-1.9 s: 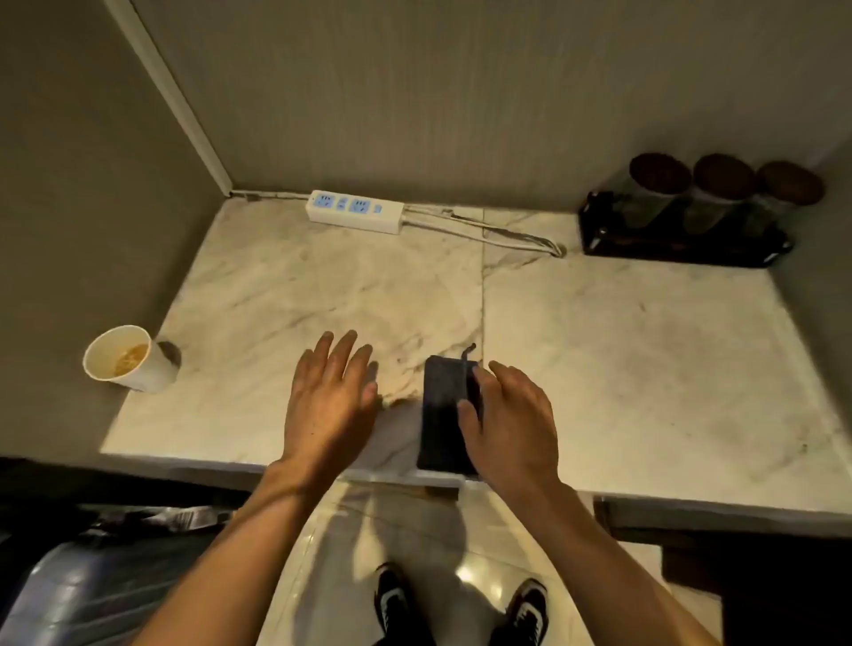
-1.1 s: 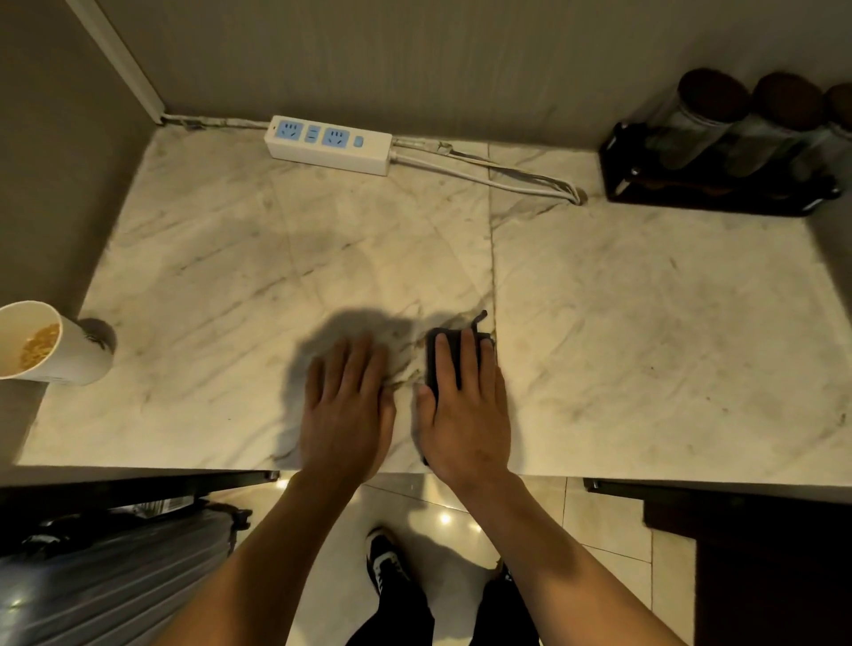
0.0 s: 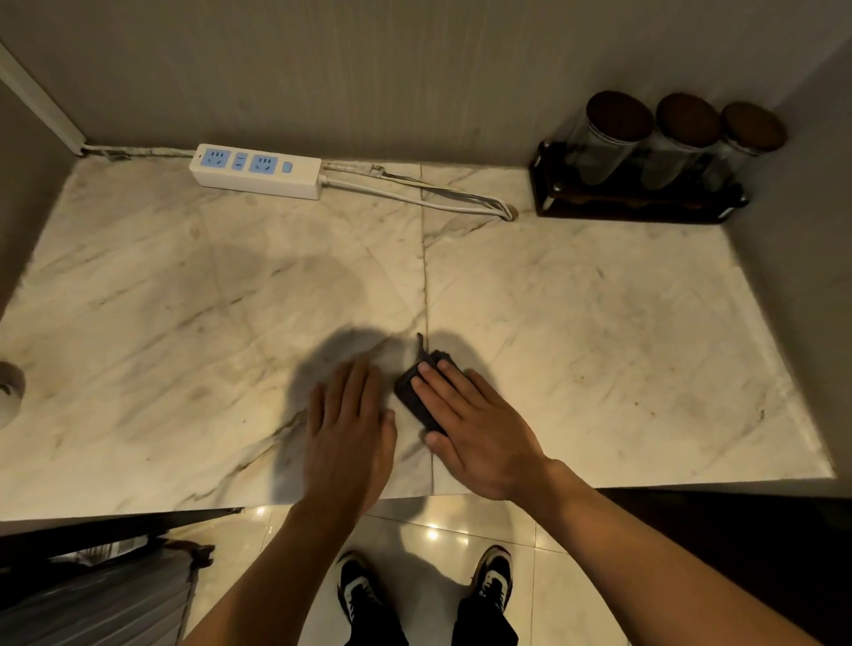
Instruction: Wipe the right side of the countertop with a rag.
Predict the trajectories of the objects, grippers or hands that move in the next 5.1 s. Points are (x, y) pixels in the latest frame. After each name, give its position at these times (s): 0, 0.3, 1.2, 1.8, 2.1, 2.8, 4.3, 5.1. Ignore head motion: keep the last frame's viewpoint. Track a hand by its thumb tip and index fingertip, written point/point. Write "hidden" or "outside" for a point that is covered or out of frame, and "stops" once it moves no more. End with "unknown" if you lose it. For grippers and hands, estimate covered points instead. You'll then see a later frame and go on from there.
dark gray rag: (447, 406) (449, 357) (465, 260) (504, 279) (514, 311) (530, 409) (536, 304) (569, 270)
left hand: (386, 410)/(369, 374) (407, 401)/(386, 366) (410, 402)/(388, 366) (410, 404)/(386, 367) (411, 403)/(387, 365) (415, 400)/(391, 360) (468, 383)/(439, 350) (467, 379)/(443, 345)
right hand: (427, 425)/(422, 374) (435, 377)/(426, 331) (443, 253)/(462, 221) (486, 268)/(525, 248) (496, 299)/(536, 277) (502, 398)/(539, 368) (512, 308)/(509, 268) (550, 259)/(579, 238)

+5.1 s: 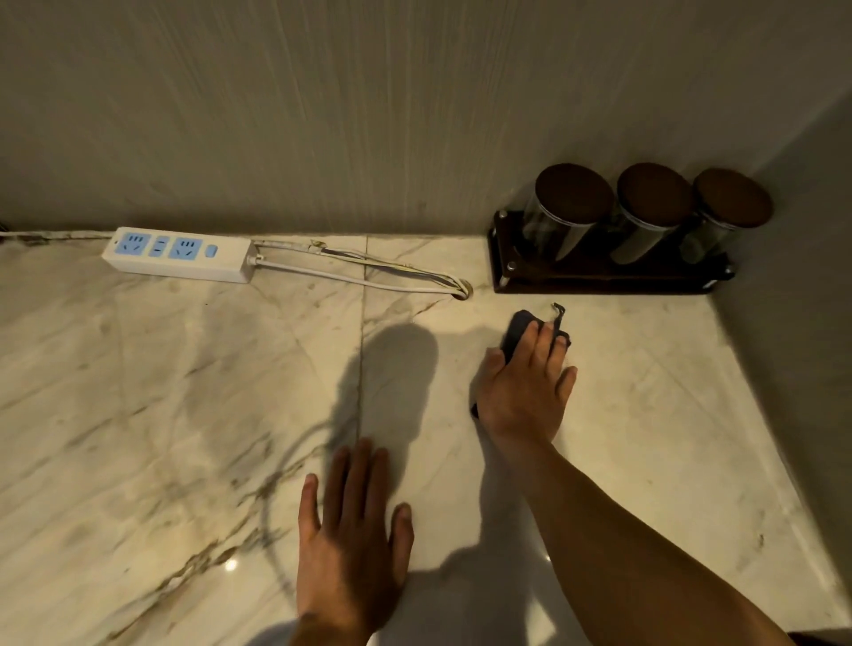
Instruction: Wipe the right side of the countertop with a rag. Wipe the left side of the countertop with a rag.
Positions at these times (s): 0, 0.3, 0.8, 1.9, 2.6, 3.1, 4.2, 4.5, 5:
dark gray rag: (523, 366) (538, 411) (555, 517) (569, 502) (568, 368) (589, 359) (645, 586) (664, 578) (643, 454)
left hand: (399, 507)/(377, 458) (399, 511)/(373, 462) (404, 510)/(379, 457) (475, 502)/(446, 451) (471, 498)/(446, 451) (471, 502)/(446, 451) (476, 493)/(452, 458) (522, 473)/(497, 437) (533, 472)/(491, 426)
right hand: (504, 351)/(539, 322) (519, 399)/(557, 369) (531, 499)/(576, 463) (549, 516)/(535, 453) (543, 363)/(546, 318) (567, 348)/(599, 321) (608, 571)/(637, 510) (634, 587)/(625, 514) (622, 464)/(608, 407)

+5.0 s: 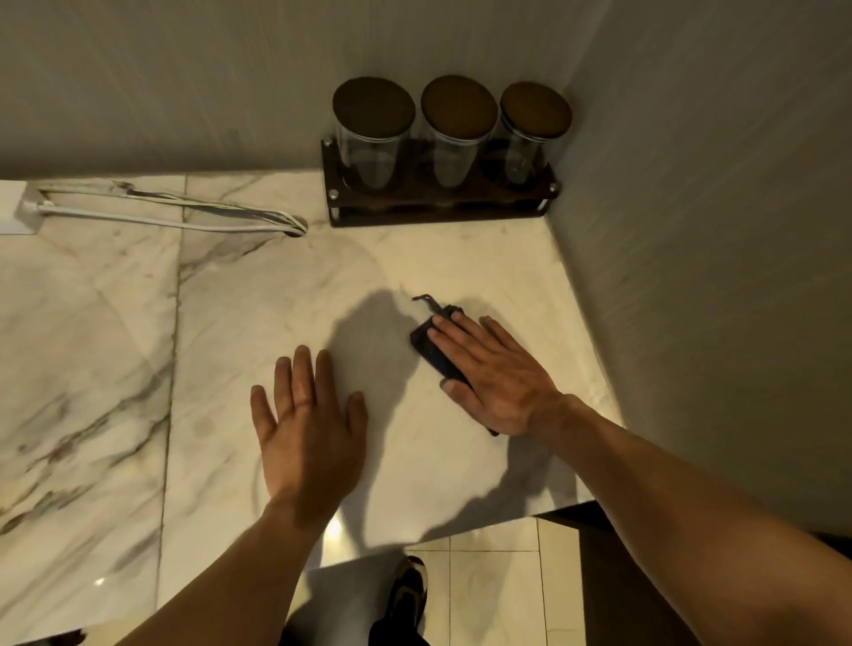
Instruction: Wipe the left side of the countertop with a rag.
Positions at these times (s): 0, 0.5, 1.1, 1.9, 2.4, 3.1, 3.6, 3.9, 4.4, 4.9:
dark gray rag: (465, 365) (456, 289) (486, 300) (533, 447) (533, 378) (518, 261) (542, 304) (561, 364) (600, 477) (560, 582)
left hand: (355, 393)/(320, 357) (352, 395)/(315, 359) (354, 393)/(316, 357) (356, 391)/(321, 357) (383, 396)/(348, 354) (376, 405)/(341, 363) (382, 398)/(346, 358) (383, 397)/(346, 354) (371, 404)/(343, 373) (414, 504)/(394, 435)
right hand: (444, 376)/(435, 326) (435, 286)/(437, 244) (467, 287)/(506, 265) (502, 444)/(519, 389) (513, 389)/(506, 338) (496, 251)/(515, 217) (530, 298)/(554, 265) (551, 364)/(576, 328) (586, 463)/(609, 422) (574, 559)/(559, 520)

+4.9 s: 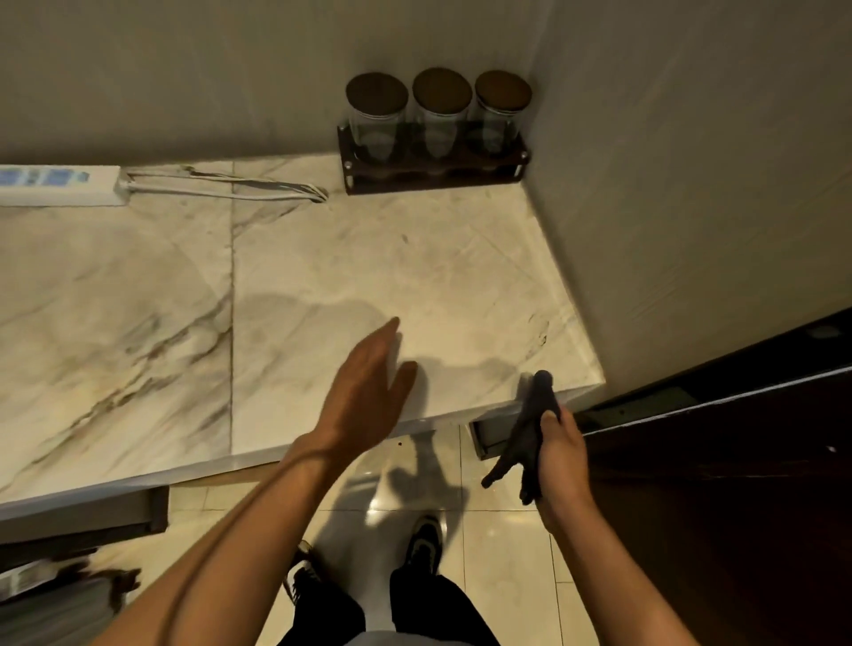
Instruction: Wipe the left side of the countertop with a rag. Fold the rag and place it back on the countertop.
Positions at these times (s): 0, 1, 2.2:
dark gray rag: (531, 438) (274, 439) (181, 392)
left hand: (415, 365)/(400, 325) (228, 400)/(239, 407) (155, 439)/(148, 443)
right hand: (540, 417)/(531, 397) (314, 433)/(314, 429) (200, 346)/(189, 330)

